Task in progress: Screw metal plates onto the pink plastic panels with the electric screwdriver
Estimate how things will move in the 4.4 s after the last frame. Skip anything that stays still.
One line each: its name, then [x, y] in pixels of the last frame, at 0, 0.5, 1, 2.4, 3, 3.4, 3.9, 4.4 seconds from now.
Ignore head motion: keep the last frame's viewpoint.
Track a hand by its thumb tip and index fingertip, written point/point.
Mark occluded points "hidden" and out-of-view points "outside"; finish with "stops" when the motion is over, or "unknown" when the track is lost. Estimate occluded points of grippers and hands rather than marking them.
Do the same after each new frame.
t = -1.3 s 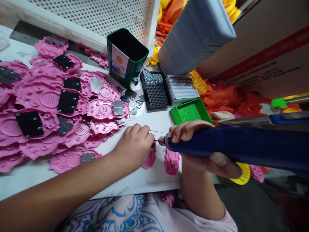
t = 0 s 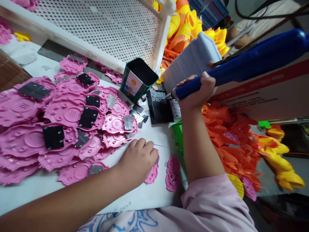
blue electric screwdriver: [239, 68] [239, 67] [259, 103] [249, 185] [249, 74] [239, 71] [252, 71] [246, 161]
left hand: [150, 160]/[151, 157] [150, 160]/[151, 157] [152, 160]/[152, 155] [153, 160]/[152, 155] [152, 161]/[151, 156] [151, 161]/[151, 156] [151, 163]/[152, 156] [151, 160]/[157, 141]
right hand: [205, 73]/[201, 76] [204, 75]/[201, 77] [258, 101]/[249, 83] [230, 196]/[225, 155] [214, 79]/[206, 83] [207, 76]/[200, 80] [222, 72]/[203, 80] [255, 177]/[246, 146]

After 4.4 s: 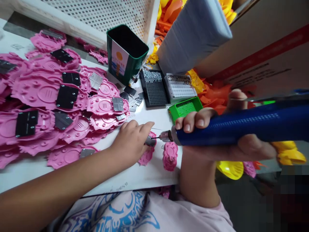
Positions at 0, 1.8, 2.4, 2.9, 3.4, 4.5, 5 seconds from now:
blue electric screwdriver: [244, 126] [247, 128] outside outside [256, 21] hidden outside
pink plastic panel with metal plate: [147, 150] [147, 146] [37, 88] [42, 91] stops
pink plastic panel: [170, 156] [170, 156] [170, 156] [171, 155] [157, 147] [154, 141] [162, 140]
left hand: [146, 144]/[151, 125] [145, 140]/[154, 118] [41, 80]/[16, 40] [171, 184]/[175, 157] [159, 166]/[156, 147] [152, 134]/[150, 117] [139, 125]/[151, 119]
right hand: [252, 142]/[245, 107] [280, 126]/[274, 93] [260, 123]/[275, 86] [253, 89]/[244, 83] [212, 29]/[203, 43] unknown

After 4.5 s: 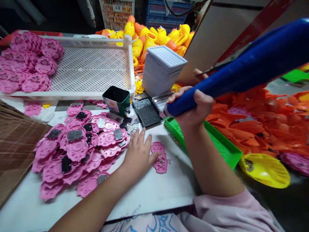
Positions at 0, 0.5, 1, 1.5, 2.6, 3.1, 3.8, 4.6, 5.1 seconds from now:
blue electric screwdriver: hidden [274, 120] [269, 123] [274, 124] [244, 125] [233, 127] [219, 128] [208, 127] [202, 130]
left hand: [156, 151]/[150, 136] [140, 146]/[150, 139] [146, 143]/[152, 137] [153, 145]/[161, 144] [160, 149]/[161, 148] [160, 150]/[160, 148] [159, 150]/[158, 148] [160, 150]/[158, 151] [158, 150]/[157, 152]

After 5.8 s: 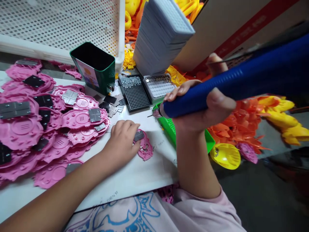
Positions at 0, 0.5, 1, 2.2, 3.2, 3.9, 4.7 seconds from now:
blue electric screwdriver: [237, 82] [198, 20] [185, 21] [194, 124] [189, 123] [174, 129] [173, 120]
pink plastic panel: [144, 146] [140, 151] [140, 152] [139, 151] [140, 151] stops
left hand: [138, 140]/[139, 128] [136, 143]/[143, 132] [136, 143]/[143, 136] [137, 141]/[139, 117] [137, 142]/[141, 122] stops
right hand: [206, 89]/[203, 70] [158, 42]/[158, 51] [151, 42]/[152, 53] [189, 129]/[183, 98] [186, 133]/[179, 102] [166, 143]/[153, 127] [173, 130]/[164, 105]

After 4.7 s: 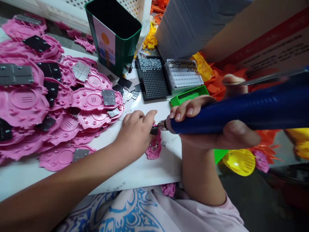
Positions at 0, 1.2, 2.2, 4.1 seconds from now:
blue electric screwdriver: [241, 111] hidden outside [252, 116]
left hand: [149, 133]/[155, 113] [147, 134]/[154, 119] [147, 135]/[154, 123] [151, 132]/[152, 125]
right hand: [233, 127]/[229, 88] outside/[219, 8] outside/[191, 5] [263, 129]/[243, 78]

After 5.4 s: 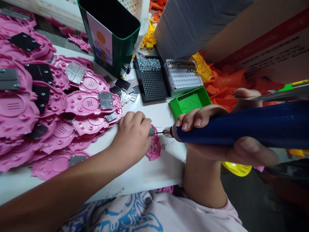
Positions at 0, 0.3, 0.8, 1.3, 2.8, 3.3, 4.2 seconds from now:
blue electric screwdriver: [244, 127] [242, 132] [302, 106] outside hidden hidden hidden
pink plastic panel: [153, 144] [154, 144] [154, 146] [161, 149] [154, 149] hidden [138, 167]
small gray metal plate: [152, 131] [151, 132] [153, 132] [160, 132] [155, 133] hidden [140, 151]
left hand: [149, 136]/[149, 127] [150, 136]/[147, 131] [151, 136]/[152, 126] [161, 136]/[163, 125] [166, 137]/[173, 120] unknown
right hand: [250, 145]/[242, 100] [235, 149]/[212, 128] unknown

